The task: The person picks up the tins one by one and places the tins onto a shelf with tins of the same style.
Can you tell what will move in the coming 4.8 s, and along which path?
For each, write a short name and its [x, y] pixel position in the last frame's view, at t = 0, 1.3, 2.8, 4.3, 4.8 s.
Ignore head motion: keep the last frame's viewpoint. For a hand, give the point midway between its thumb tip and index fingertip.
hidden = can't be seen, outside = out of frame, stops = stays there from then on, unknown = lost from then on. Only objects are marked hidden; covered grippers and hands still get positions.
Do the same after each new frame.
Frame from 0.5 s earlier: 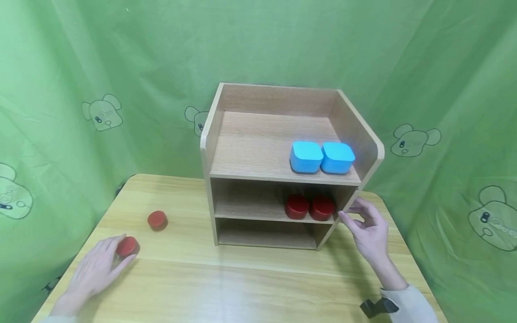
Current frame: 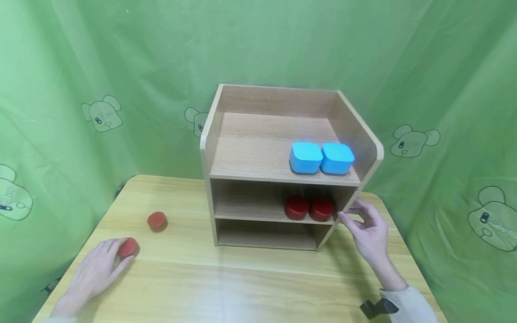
round red tin: [127, 248] [138, 252] [190, 254] [258, 240] [271, 230]
left hand: [145, 246] [154, 251] [206, 253] [273, 240] [284, 229]

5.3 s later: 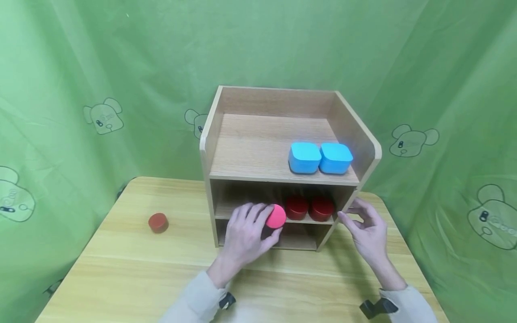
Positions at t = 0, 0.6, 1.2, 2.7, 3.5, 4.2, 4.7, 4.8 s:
left hand: [288, 215] [289, 209] [289, 206] [252, 225] [199, 221] [180, 218] [174, 219] [174, 218]

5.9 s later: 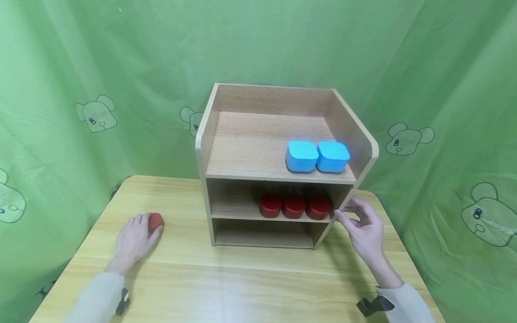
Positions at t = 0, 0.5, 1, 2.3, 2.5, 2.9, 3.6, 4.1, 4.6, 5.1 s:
round red tin: [155, 222] [154, 223] [155, 226] [188, 240] [195, 242] [212, 242] [233, 228] [244, 216] [247, 208] [249, 206]
left hand: [170, 219] [169, 219] [171, 223] [205, 237] [212, 239] [229, 239] [248, 226] [260, 214] [261, 207] [263, 203]

